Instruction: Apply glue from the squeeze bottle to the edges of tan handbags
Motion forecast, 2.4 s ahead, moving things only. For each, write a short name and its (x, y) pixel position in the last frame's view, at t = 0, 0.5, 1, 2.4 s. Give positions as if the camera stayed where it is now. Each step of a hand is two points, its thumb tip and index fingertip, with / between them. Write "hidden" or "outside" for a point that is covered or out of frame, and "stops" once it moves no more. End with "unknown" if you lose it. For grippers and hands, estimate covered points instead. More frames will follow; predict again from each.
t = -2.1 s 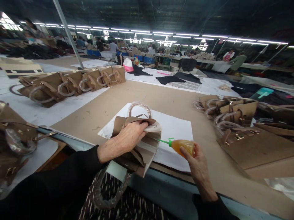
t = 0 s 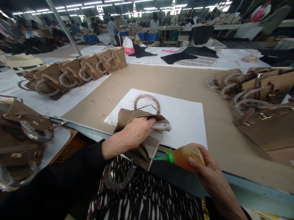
amber glue squeeze bottle with green nozzle: (187, 158) (192, 158) (191, 169) (190, 169)
right hand: (188, 156)/(188, 148) (192, 159)/(194, 148) (192, 167)/(191, 156) (191, 167)/(194, 157)

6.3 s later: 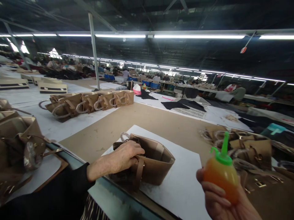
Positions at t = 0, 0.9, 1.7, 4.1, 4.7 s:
tan handbag with plastic-wrapped handles: (145, 162) (145, 163) (143, 160) (111, 207) (110, 208)
amber glue squeeze bottle with green nozzle: hidden (177, 136) (177, 137) (186, 176) (185, 180)
left hand: (136, 160)/(142, 159) (146, 146)/(146, 141) (140, 142)/(133, 134) (142, 159)/(144, 148) (143, 163)/(144, 154)

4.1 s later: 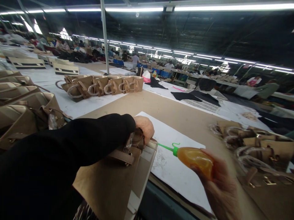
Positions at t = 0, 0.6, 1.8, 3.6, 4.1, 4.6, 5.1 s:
tan handbag with plastic-wrapped handles: (119, 174) (119, 174) (119, 175) (136, 128) (134, 128) (129, 130) (125, 135)
amber glue squeeze bottle with green nozzle: (194, 161) (193, 164) (187, 173) (178, 153) (172, 151) (169, 154) (167, 157)
left hand: (149, 141)/(151, 132) (150, 145)/(152, 137) (141, 150)/(143, 147) (150, 127)/(152, 128) (146, 132)/(148, 132) (143, 137)/(145, 136) (136, 143)/(140, 139)
right hand: (193, 165)/(200, 151) (191, 168)/(198, 155) (187, 177)/(190, 163) (178, 153)/(183, 147) (169, 150)/(174, 144) (166, 154)/(171, 149) (167, 157)/(171, 152)

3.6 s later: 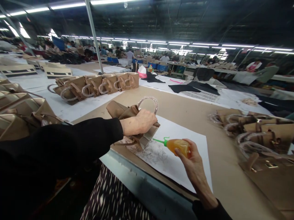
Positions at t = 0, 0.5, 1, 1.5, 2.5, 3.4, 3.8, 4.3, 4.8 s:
tan handbag with plastic-wrapped handles: (133, 125) (131, 126) (126, 128) (122, 134) (121, 138) stops
amber glue squeeze bottle with green nozzle: (178, 147) (171, 145) (168, 148) (167, 151) (163, 159) (161, 169) (162, 168) (160, 171) (159, 172)
left hand: (147, 123)/(149, 124) (143, 129)/(146, 128) (141, 134)/(143, 133) (134, 141)/(138, 137) (133, 142)/(136, 137) (132, 144)/(135, 139) stops
right hand: (177, 147)/(182, 140) (168, 144)/(173, 138) (166, 149)/(170, 143) (167, 151)/(171, 146) (163, 157)/(166, 152) (161, 167)/(163, 161) (163, 165)/(164, 161) (160, 168)/(160, 163) (159, 169)/(161, 164)

